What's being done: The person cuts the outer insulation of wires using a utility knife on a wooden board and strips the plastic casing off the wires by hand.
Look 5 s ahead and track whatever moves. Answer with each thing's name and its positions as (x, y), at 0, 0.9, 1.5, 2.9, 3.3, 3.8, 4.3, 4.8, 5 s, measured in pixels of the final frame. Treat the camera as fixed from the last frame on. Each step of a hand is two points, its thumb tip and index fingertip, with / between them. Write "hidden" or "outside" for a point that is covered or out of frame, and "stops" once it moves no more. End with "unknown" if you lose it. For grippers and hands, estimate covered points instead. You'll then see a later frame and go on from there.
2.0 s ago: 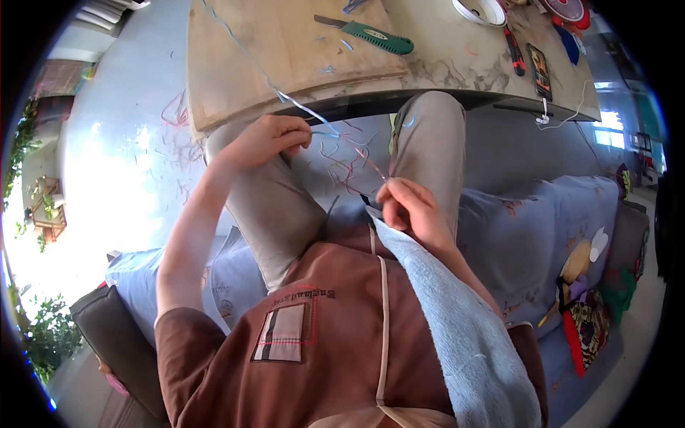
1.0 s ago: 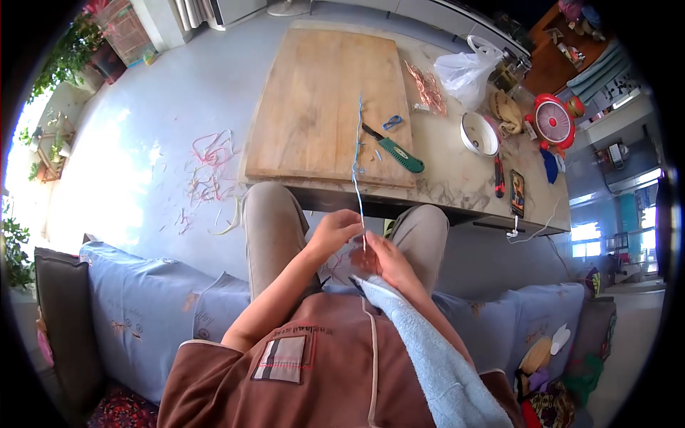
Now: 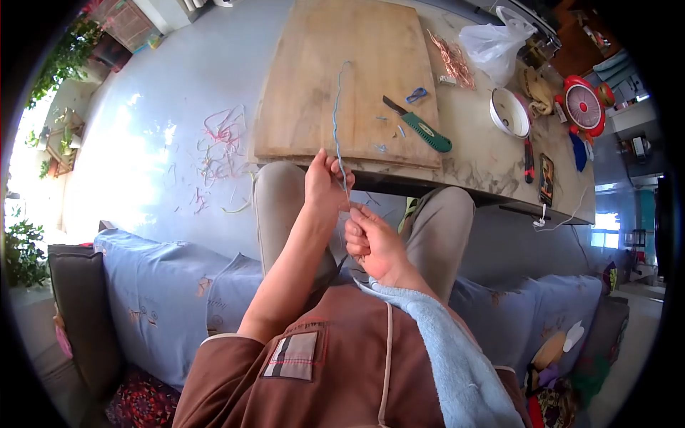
blue insulated copper wire: (337, 144) (295, 163) (341, 166) (321, 153) (346, 158) (349, 152) (352, 155) (361, 150) (376, 152)
left hand: (323, 150)/(325, 168) (222, 92)/(222, 89) (268, 123)/(270, 117) (288, 123)/(284, 129) (202, 139)/(195, 122) (334, 135)/(353, 136) (350, 147)/(359, 151) (357, 132)/(369, 140) (367, 160)/(377, 165)
right hand: (354, 211)/(342, 209) (370, 259)/(356, 254) (382, 238)/(371, 234) (382, 253)/(367, 249) (392, 245)/(381, 241) (397, 246)/(389, 241) (410, 240)/(408, 230) (404, 237)/(399, 230) (392, 225)/(385, 219)

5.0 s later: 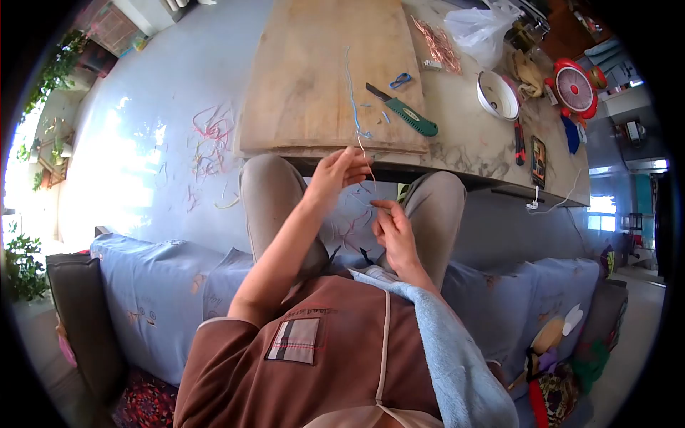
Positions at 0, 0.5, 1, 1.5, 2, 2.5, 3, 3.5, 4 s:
green-handled utility knife: (405, 110) (397, 107) (405, 102) (390, 142) (390, 148) (390, 146) (388, 141) (396, 148) (392, 148)
right hand: (380, 211)/(372, 206) (408, 130)/(410, 116) (410, 112)/(407, 93) (388, 151)/(382, 133) (383, 152)/(379, 137) (382, 149)/(379, 136) (380, 141)/(377, 132) (389, 149)/(382, 139) (383, 147)/(380, 139)

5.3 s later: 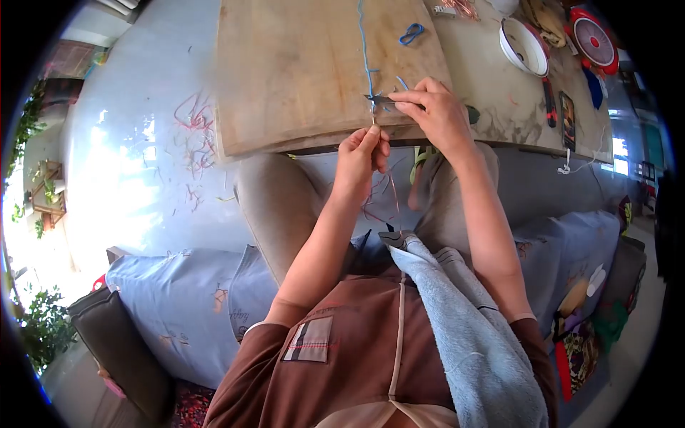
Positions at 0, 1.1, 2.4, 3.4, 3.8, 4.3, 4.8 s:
green-handled utility knife: (415, 105) (409, 99) (413, 112) (412, 101) (415, 104) (421, 86) (417, 109)
right hand: (403, 106)/(398, 98) (394, 106)/(385, 92) (399, 121)/(392, 105) (398, 109)/(391, 95) (402, 112)/(394, 97) (403, 85)/(399, 75) (406, 115)/(397, 104)

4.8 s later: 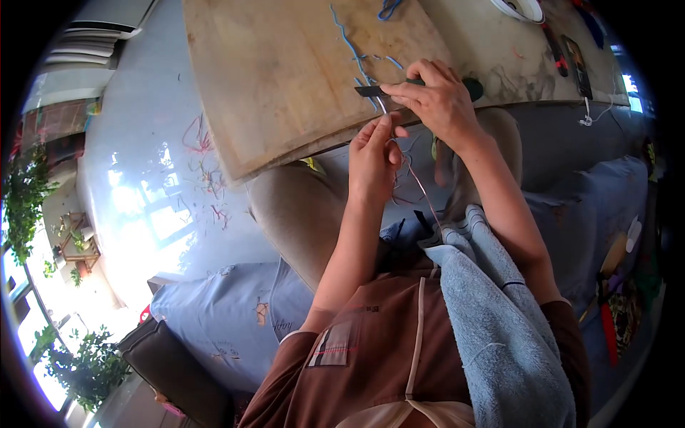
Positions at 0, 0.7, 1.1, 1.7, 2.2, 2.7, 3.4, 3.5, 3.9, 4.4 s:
green-handled utility knife: (415, 88) (419, 93) (417, 90) (421, 90) (418, 88) (415, 88) (411, 87) (406, 84) (415, 85) (412, 58)
right hand: (405, 97)/(392, 88) (411, 105)/(397, 94) (408, 101)/(393, 91) (409, 101)/(399, 92) (405, 100)/(396, 91) (405, 99)/(392, 88) (400, 97)/(386, 87) (396, 96)/(383, 85) (405, 97)/(391, 84) (392, 60)/(384, 49)

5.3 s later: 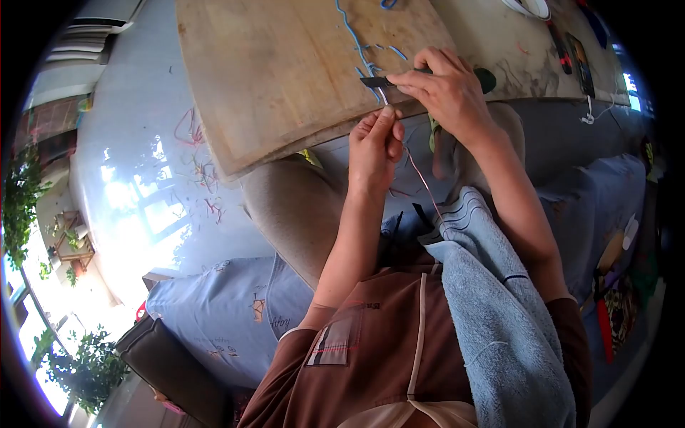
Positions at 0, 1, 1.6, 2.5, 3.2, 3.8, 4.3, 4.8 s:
blue insulated copper wire: (385, 102) (366, 96) (278, 134) (438, 312) (448, 370) (417, 307) (428, 376) (481, 271)
green-handled utility knife: (424, 78) (396, 16) (406, 27) stops
left hand: (387, 109)/(399, 114) (368, 108)/(383, 109) (295, 143)/(296, 109) (451, 324)/(453, 308) (320, 389)/(320, 382) (420, 325)/(425, 293) (425, 385)/(417, 381) (156, 247)/(151, 239)
right hand: (410, 89)/(399, 79) (373, 16)/(369, 6) (395, 176)/(372, 175) (492, 327)/(490, 328) (527, 349)/(527, 351) (495, 311)/(503, 306) (455, 383)/(464, 383) (511, 289)/(510, 302)

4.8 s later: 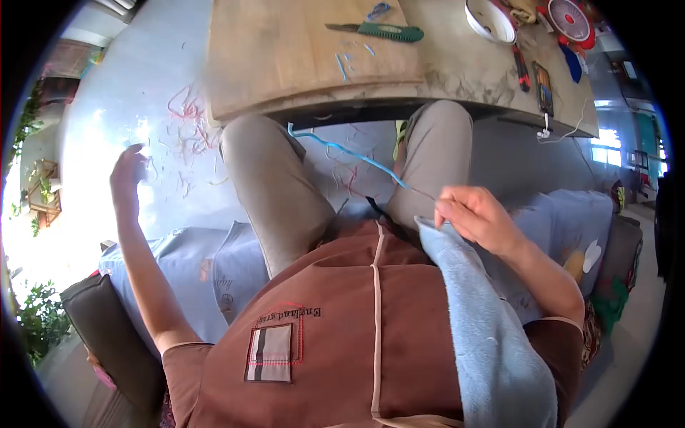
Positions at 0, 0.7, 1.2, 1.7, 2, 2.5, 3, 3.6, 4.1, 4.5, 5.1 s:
blue insulated copper wire: (412, 189) (339, 16) (293, 108) (307, 118) (311, 116) (312, 114) (317, 89) (322, 84) stops
green-handled utility knife: (378, 31) (378, 31) (366, 28) (382, 34) (382, 51) (373, 79) (359, 76) (361, 78) (365, 78) (364, 78) (360, 74)
left hand: (135, 161)/(133, 155) (346, 60)/(362, 57) (292, 95)/(298, 95) (304, 122)/(309, 121) (309, 118)/(316, 120) (311, 116)/(317, 120) (320, 88)/(329, 97) (318, 88)/(329, 95) (320, 84)/(320, 103) stops
right hand: (442, 206)/(445, 228) (334, 31)/(337, 39) (381, 43)/(380, 27) (396, 46)/(396, 30) (393, 69)/(388, 46) (373, 87)/(369, 70) (353, 87)/(344, 74) (351, 87)/(346, 76) (357, 85)/(350, 75) (354, 85)/(349, 71) (350, 82)/(345, 69)

